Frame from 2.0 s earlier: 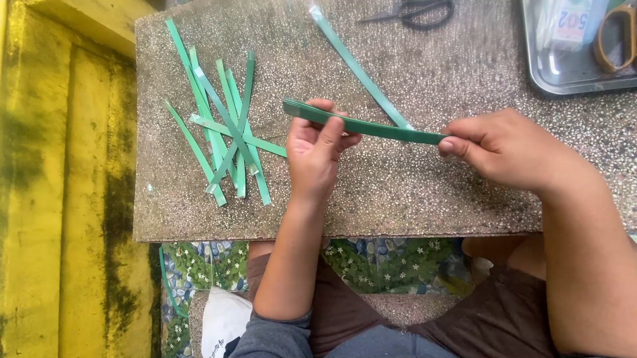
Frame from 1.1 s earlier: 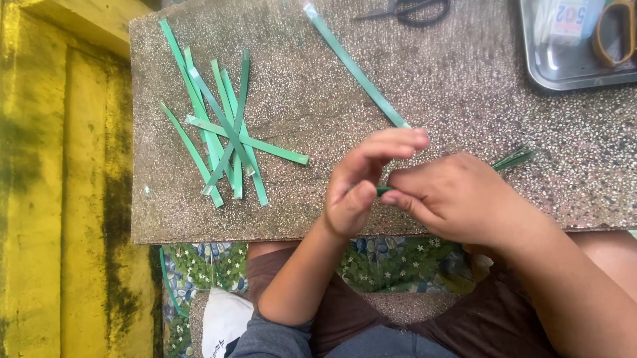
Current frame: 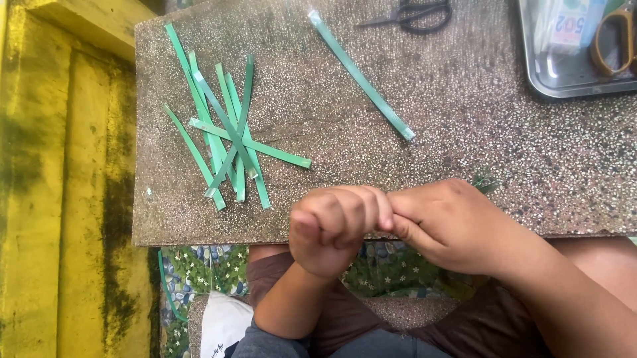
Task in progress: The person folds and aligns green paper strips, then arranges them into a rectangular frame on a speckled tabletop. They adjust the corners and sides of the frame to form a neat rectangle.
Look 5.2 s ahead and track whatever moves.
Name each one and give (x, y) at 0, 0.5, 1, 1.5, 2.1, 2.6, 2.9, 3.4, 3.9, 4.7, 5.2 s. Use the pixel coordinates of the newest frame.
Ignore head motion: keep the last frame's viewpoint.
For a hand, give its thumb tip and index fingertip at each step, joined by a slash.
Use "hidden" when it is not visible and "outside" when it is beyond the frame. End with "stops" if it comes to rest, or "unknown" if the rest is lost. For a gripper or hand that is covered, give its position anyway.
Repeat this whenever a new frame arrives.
bundle of green paper strips: (398, 211) (392, 219) (388, 222) (384, 220) (374, 218) (377, 212) (381, 222) (337, 223) (365, 258) (290, 239) (337, 169)
left hand: (295, 216)/(336, 245) (307, 267)/(334, 261) (316, 256)/(330, 268) (322, 302)/(364, 293) (292, 280)/(313, 282) (287, 276)/(330, 274) (339, 350)/(357, 316) (263, 300)/(312, 256) (399, 304)/(374, 279) (289, 231)/(316, 251) (287, 171)/(326, 175)
right hand: (387, 224)/(397, 232) (378, 229)/(393, 234) (376, 234)/(392, 238) (373, 222)/(395, 225) (373, 229)/(402, 226) (377, 216)/(402, 221) (381, 231)/(400, 226) (371, 214)/(394, 219) (384, 214)/(398, 221) (375, 220)/(400, 222) (397, 173)/(430, 183)

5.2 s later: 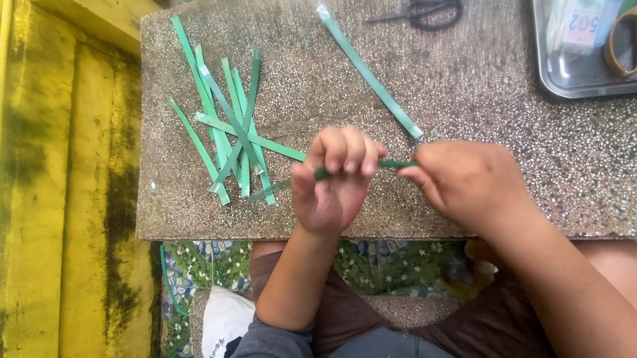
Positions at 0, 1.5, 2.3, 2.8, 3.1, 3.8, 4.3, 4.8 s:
bundle of green paper strips: (343, 167) (424, 172) (417, 198) (447, 207) (460, 207) (467, 185) (464, 188) (465, 192)
left hand: (295, 169)/(333, 174) (274, 135)/(312, 171) (276, 130)/(312, 164) (330, 144)/(349, 176) (362, 141)/(362, 182) (375, 169)/(382, 153) (362, 141)/(390, 154) (367, 147)/(380, 173)
right hand: (403, 173)/(436, 183) (404, 171)/(404, 169) (373, 193)/(371, 170) (382, 193)/(386, 190) (385, 208)/(394, 207) (407, 170)/(427, 184) (406, 167)/(423, 179) (395, 183)/(410, 192)

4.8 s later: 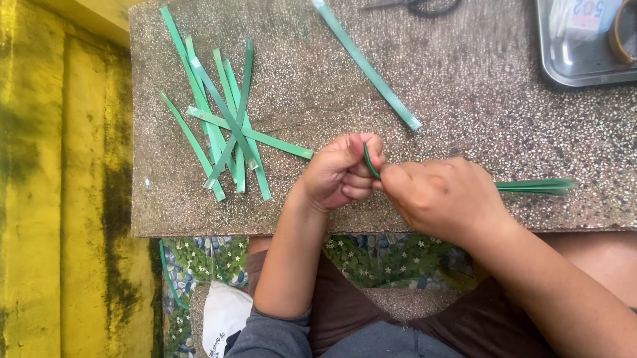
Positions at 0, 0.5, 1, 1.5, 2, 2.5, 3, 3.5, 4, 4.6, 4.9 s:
bundle of green paper strips: (463, 186) (468, 182) (459, 190) (467, 194) (439, 170) (438, 164) (439, 174) (438, 166) (432, 156) (427, 146) (424, 146)
left hand: (363, 140)/(376, 168) (354, 130)/(392, 153) (357, 136)/(385, 168) (368, 143)/(379, 181) (331, 129)/(375, 138) (360, 130)/(385, 129) (364, 130)/(398, 143) (371, 132)/(400, 139) (383, 134)/(401, 130) (384, 130)/(392, 109) (380, 126)/(391, 109)
right hand: (391, 178)/(407, 186) (401, 166)/(407, 173) (404, 178)/(401, 183) (388, 188)/(405, 201) (397, 159)/(407, 160) (407, 153)/(413, 152) (412, 157)/(415, 165) (410, 153)/(422, 164) (408, 147)/(427, 162) (413, 146)/(424, 152) (412, 142)/(424, 154)

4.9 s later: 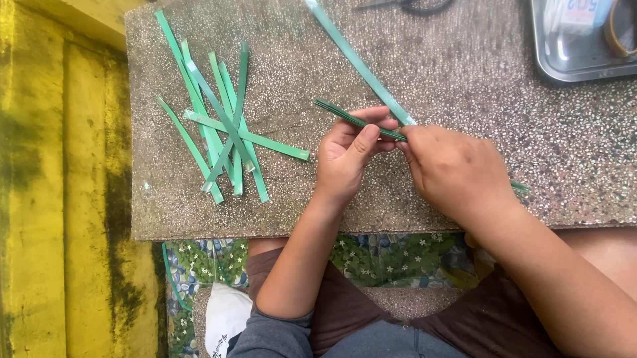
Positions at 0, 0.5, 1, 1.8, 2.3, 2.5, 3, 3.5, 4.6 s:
bundle of green paper strips: (418, 144) (415, 161) (415, 152) (396, 184) (402, 146) (393, 140) (390, 138) (389, 136) (370, 141)
left hand: (374, 125)/(384, 109) (369, 134)/(385, 138) (368, 130)/(384, 136) (365, 135)/(375, 156) (376, 133)/(381, 134) (363, 129)/(368, 129) (372, 132)/(373, 128) (363, 131)/(362, 120) (345, 129)/(340, 126)
right hand: (406, 141)/(419, 152) (394, 160)/(417, 169) (401, 152)/(421, 162) (392, 184)/(404, 195) (405, 151)/(427, 161) (406, 150)/(426, 162) (405, 149)/(427, 159) (407, 147)/(427, 160) (392, 167)/(411, 180)

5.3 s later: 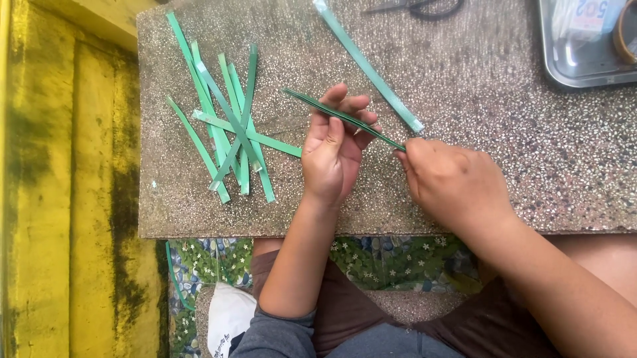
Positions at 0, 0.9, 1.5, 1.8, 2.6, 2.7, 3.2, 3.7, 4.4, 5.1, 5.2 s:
bundle of green paper strips: (383, 138) (364, 128) (349, 128) (341, 124) (349, 122) (350, 122) (350, 117) (367, 118) (372, 122) (386, 118) (387, 119)
left hand: (334, 117)/(339, 87) (382, 137)/(375, 126) (374, 135)/(370, 131) (349, 128)/(343, 124) (350, 125)/(344, 120) (351, 124)/(345, 120) (351, 122)/(348, 106) (341, 110)/(347, 86) (348, 111)/(356, 92) (364, 120)/(366, 111) (364, 120)/(366, 113)
right hand: (406, 152)/(420, 168) (411, 146)/(427, 158) (419, 150)/(439, 158) (427, 150)/(428, 133) (440, 135)/(438, 98) (440, 134)/(438, 98) (445, 131)/(429, 121) (438, 159)/(417, 134) (426, 157)/(417, 141) (435, 128)/(445, 130) (435, 128)/(445, 131)

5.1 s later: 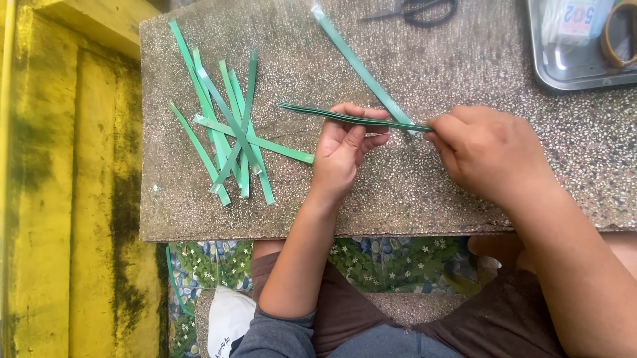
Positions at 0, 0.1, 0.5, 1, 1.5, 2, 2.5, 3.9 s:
bundle of green paper strips: (383, 122) (385, 124) (416, 144) (424, 152) (423, 149) (416, 151) (424, 149) (416, 159)
left hand: (363, 125)/(364, 116) (362, 125)/(364, 118) (392, 142)/(397, 138) (397, 150)/(392, 146) (401, 152)/(395, 140) (402, 155)/(395, 145) (398, 149)/(396, 139) (368, 139)/(376, 142)
right hand: (432, 132)/(442, 134) (431, 132)/(441, 135) (412, 142)/(422, 147) (410, 153)/(430, 163) (411, 153)/(434, 169) (407, 155)/(430, 172) (412, 150)/(435, 172) (411, 156)/(426, 167)

